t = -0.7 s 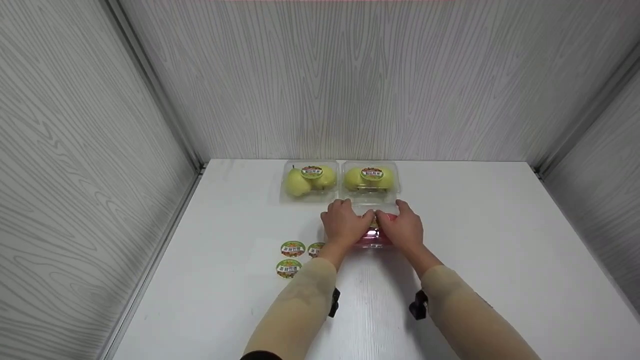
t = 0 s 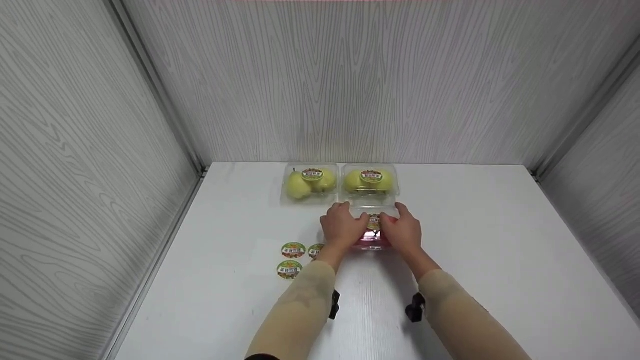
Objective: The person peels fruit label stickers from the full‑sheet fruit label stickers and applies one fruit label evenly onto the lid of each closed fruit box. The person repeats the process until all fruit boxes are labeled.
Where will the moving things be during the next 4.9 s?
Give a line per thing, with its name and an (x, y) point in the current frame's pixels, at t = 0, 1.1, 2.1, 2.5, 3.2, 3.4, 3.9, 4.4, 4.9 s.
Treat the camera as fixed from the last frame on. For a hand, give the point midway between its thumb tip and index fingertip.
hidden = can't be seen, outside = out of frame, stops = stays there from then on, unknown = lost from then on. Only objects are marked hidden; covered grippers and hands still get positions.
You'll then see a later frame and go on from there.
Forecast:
left hand: (353, 204) (356, 206) (354, 205) (355, 206) (356, 208) (354, 208) (352, 207) (353, 208) (351, 229)
right hand: (386, 203) (383, 206) (385, 205) (385, 206) (385, 207) (386, 207) (387, 206) (388, 207) (395, 229)

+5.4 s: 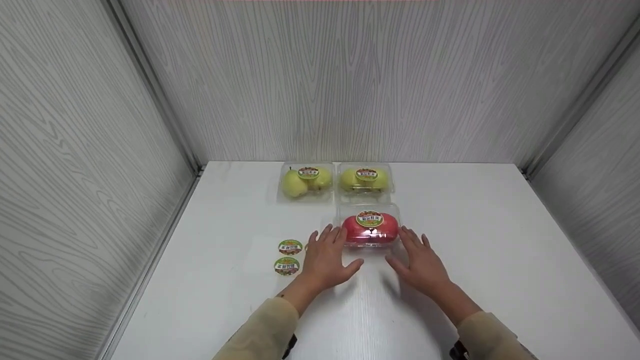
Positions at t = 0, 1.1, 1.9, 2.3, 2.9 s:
clear plastic box of red apples: (370, 226) (408, 225) (431, 214) (432, 204) (429, 193)
left hand: (349, 238) (387, 237) (411, 225) (413, 216) (412, 206)
right hand: (388, 237) (427, 239) (450, 226) (450, 214) (447, 203)

